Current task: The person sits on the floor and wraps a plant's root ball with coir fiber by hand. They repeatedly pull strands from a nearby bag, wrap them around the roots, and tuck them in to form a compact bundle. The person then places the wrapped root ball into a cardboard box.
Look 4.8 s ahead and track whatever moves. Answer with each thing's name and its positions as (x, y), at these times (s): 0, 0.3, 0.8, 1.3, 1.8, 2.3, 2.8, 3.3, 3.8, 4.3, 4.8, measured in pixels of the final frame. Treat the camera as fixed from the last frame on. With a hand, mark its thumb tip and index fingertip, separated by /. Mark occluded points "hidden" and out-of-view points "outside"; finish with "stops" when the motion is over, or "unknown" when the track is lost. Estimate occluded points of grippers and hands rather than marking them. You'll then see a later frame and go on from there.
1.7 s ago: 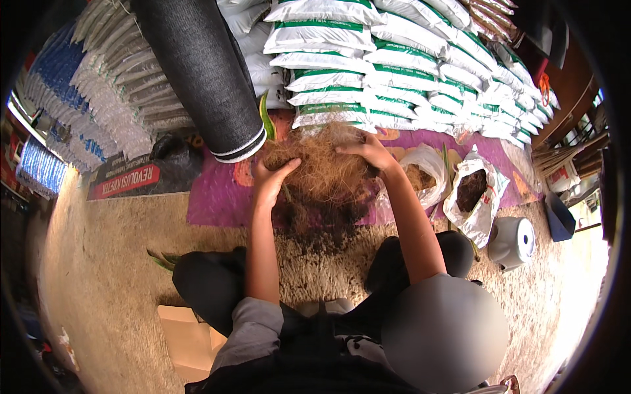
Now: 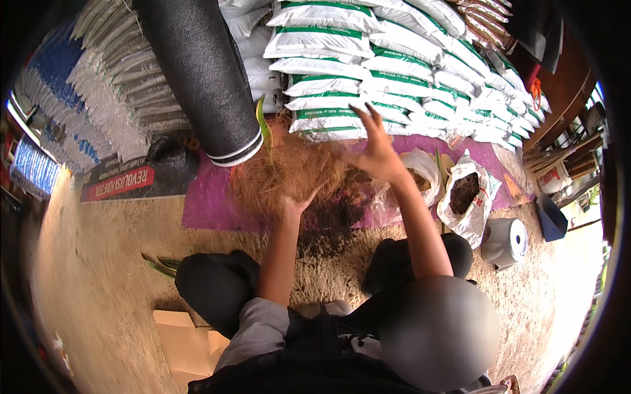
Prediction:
bunch of brown coir fiber: (286, 172) (274, 181) (276, 181) (248, 192) (237, 239) (243, 242) (262, 240) (276, 232) (279, 223) (288, 214) (296, 214)
single-leaf snake plant with root ball: (265, 133) (265, 133) (265, 133) (265, 133) (265, 133) (235, 137) (236, 128) (237, 136) (241, 159) (217, 163) (231, 173)
left hand: (280, 166)/(303, 154) (284, 163)/(302, 142) (278, 166)/(299, 148) (228, 198)/(246, 185) (230, 240)/(240, 229) (232, 246)/(242, 234) (256, 234)/(263, 226) (265, 223)/(279, 214) (272, 216)/(289, 205) (270, 223)/(283, 205) (282, 217)/(298, 212)
right hand: (342, 151)/(355, 107) (298, 171)/(296, 135) (302, 173)/(304, 141) (320, 150)/(317, 145) (289, 231)/(293, 201) (292, 229)/(287, 208) (292, 218)/(295, 197) (289, 212)/(293, 190) (284, 222)/(287, 194) (271, 238)/(273, 207) (297, 200)/(299, 188)

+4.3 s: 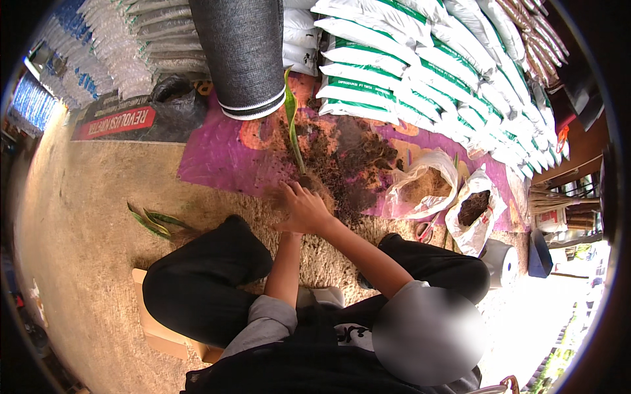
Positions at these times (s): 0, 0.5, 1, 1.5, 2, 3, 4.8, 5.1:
bunch of brown coir fiber: (301, 192) (308, 191) (321, 188) (316, 195) (328, 183) (280, 170) (279, 185) (284, 192)
single-leaf snake plant with root ball: (297, 153) (283, 153) (292, 153) (320, 157) (364, 165) (248, 141) (225, 128) (231, 143)
left hand: (278, 197)/(295, 179) (290, 192)/(308, 188) (309, 189)/(321, 176) (299, 191)/(316, 186) (323, 180)/(330, 180) (268, 174)/(277, 160) (262, 170)/(271, 162) (268, 172)/(277, 164)
right hand: (278, 217)/(286, 181) (314, 178)/(318, 164) (301, 198)/(306, 174) (314, 196)/(328, 178) (334, 188)/(345, 174) (293, 196)/(314, 157) (270, 147)/(270, 144) (277, 154)/(277, 153)

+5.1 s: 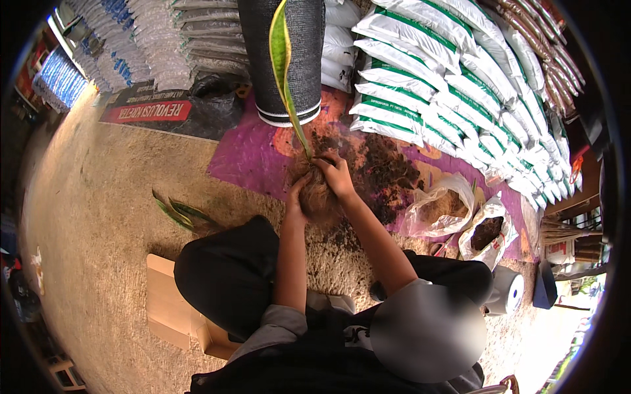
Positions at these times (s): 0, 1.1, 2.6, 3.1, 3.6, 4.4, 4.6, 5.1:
bunch of brown coir fiber: (317, 193) (322, 183) (325, 164) (324, 179) (319, 181) (336, 188) (341, 188) (343, 179)
single-leaf snake plant with root ball: (300, 133) (303, 124) (317, 115) (307, 127) (305, 133) (304, 133) (305, 133) (304, 139)
left hand: (305, 172)/(313, 167) (304, 170)/(309, 167) (312, 167)/(298, 155) (309, 165)/(316, 159) (318, 171)/(318, 164) (320, 168)/(326, 166) (323, 166)/(328, 163) (328, 164)/(334, 161)
right hand: (315, 158)/(315, 157) (328, 157)/(332, 146) (319, 175)/(337, 148) (320, 190)/(334, 158) (319, 188)/(332, 158) (343, 215)/(354, 190) (354, 214)/(363, 187) unknown

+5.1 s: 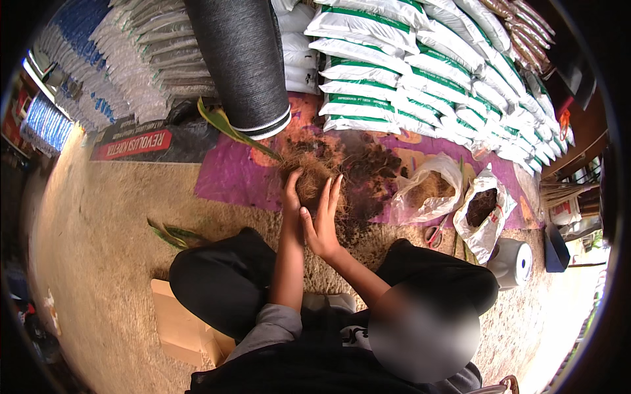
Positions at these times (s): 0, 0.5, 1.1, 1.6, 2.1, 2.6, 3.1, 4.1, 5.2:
bunch of brown coir fiber: (314, 184) (314, 184) (311, 188) (319, 193) (335, 198) (378, 202) (442, 214) (332, 209) (332, 214)
single-leaf snake plant with root ball: (270, 153) (262, 151) (261, 157) (267, 153) (289, 153) (334, 156) (401, 157) (316, 175) (316, 183)
left hand: (296, 172)/(302, 168) (297, 175)/(294, 170) (287, 174)/(291, 168) (292, 174)/(302, 165) (312, 179)/(322, 171) (362, 179)/(368, 175) (437, 187)/(439, 181) (322, 192)/(335, 189) (318, 197)/(322, 199)

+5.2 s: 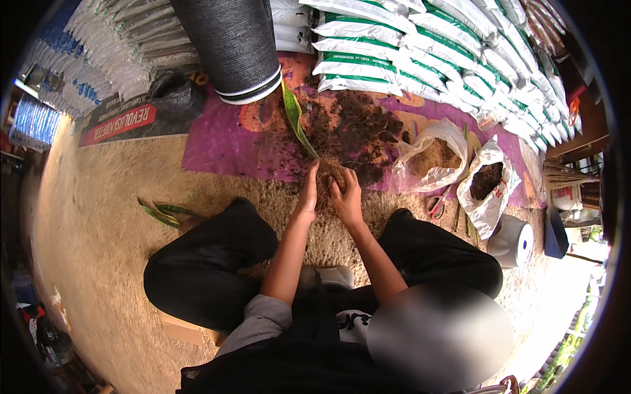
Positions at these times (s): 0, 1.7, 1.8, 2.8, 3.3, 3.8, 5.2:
left hand: (313, 165)/(318, 166) (312, 174)/(322, 172) (311, 175)/(322, 173) (308, 175)/(325, 169) (314, 174)/(327, 171) (310, 176)/(328, 169) (318, 177)/(330, 177)
right hand: (332, 182)/(337, 168) (319, 193)/(329, 161) (323, 191)/(332, 161) (323, 200)/(325, 170) (345, 178)/(352, 155) (350, 190)/(354, 180) (369, 177)/(371, 166)

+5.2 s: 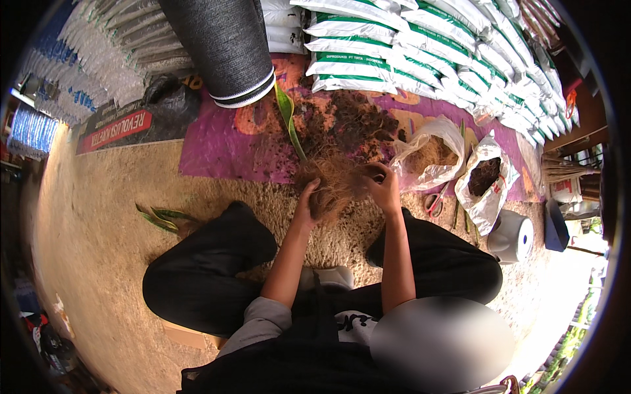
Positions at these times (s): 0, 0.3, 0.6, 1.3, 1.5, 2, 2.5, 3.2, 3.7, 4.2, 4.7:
bunch of brown coir fiber: (330, 185) (329, 186) (319, 182) (322, 184) (312, 180) (310, 184) (313, 183) (306, 198) (299, 200) (307, 198) (315, 192)
single-leaf snake plant with root ball: (299, 149) (302, 150) (301, 150) (298, 148) (296, 145) (298, 148) (296, 151) (288, 162) (286, 163) (291, 163) (303, 158)
left hand: (312, 178)/(324, 178) (318, 181)/(328, 179) (315, 181)/(324, 178) (304, 169)/(308, 172) (267, 177)/(274, 176) (308, 209)/(308, 202) (301, 181)/(293, 195) (287, 188)/(301, 184) (289, 188)/(299, 180) (286, 188)/(300, 185) (295, 192)/(282, 182)
right hand: (364, 177)/(366, 166) (360, 165)/(366, 148) (321, 176)/(334, 162) (320, 181)/(319, 174) (318, 176)/(316, 174) (313, 180)/(312, 175) (312, 187)/(313, 178) (299, 208)/(313, 184) (290, 209)/(292, 178) (299, 200)/(307, 178) (313, 191)/(317, 175)

